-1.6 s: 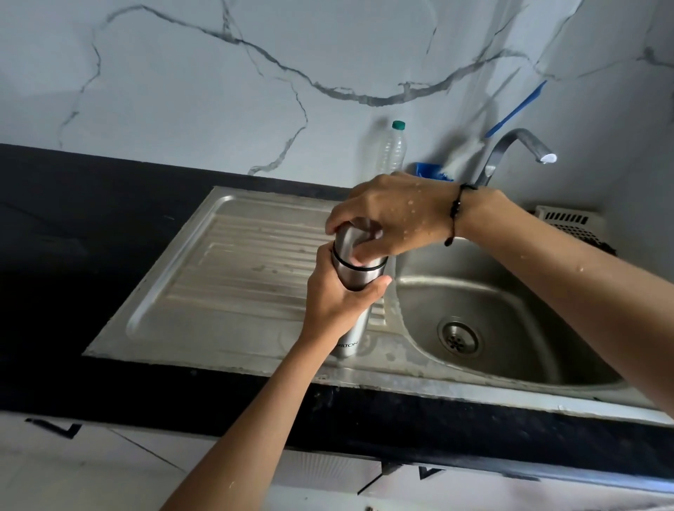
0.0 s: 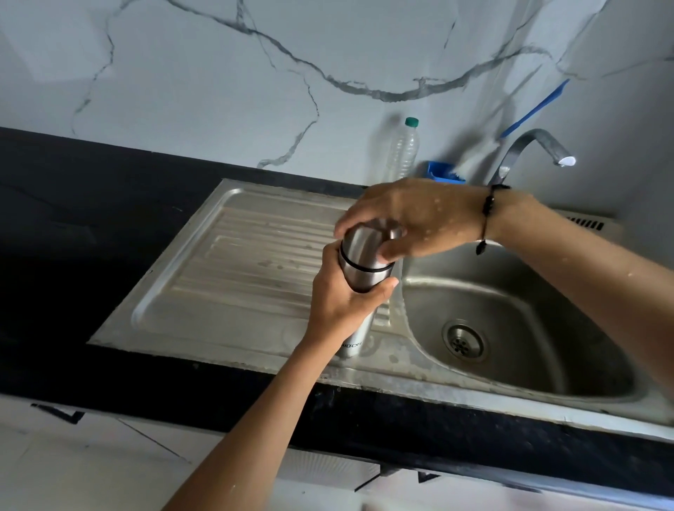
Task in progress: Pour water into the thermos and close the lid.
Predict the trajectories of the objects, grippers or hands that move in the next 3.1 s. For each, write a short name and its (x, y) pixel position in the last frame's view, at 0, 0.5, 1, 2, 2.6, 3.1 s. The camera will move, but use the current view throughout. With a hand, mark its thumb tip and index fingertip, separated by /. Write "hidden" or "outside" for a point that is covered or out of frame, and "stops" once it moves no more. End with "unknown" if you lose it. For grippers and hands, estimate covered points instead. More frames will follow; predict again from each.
stainless steel thermos body: (358, 312) (359, 311) (357, 311) (352, 310) (363, 220) (354, 186)
steel thermos cup lid: hidden hidden (365, 243) (374, 236) (385, 151) (362, 137)
left hand: (389, 284)/(357, 252) (389, 285)/(357, 252) (396, 281)/(357, 250) (361, 304)/(350, 264) (373, 210)/(360, 180) (356, 179)/(348, 164)

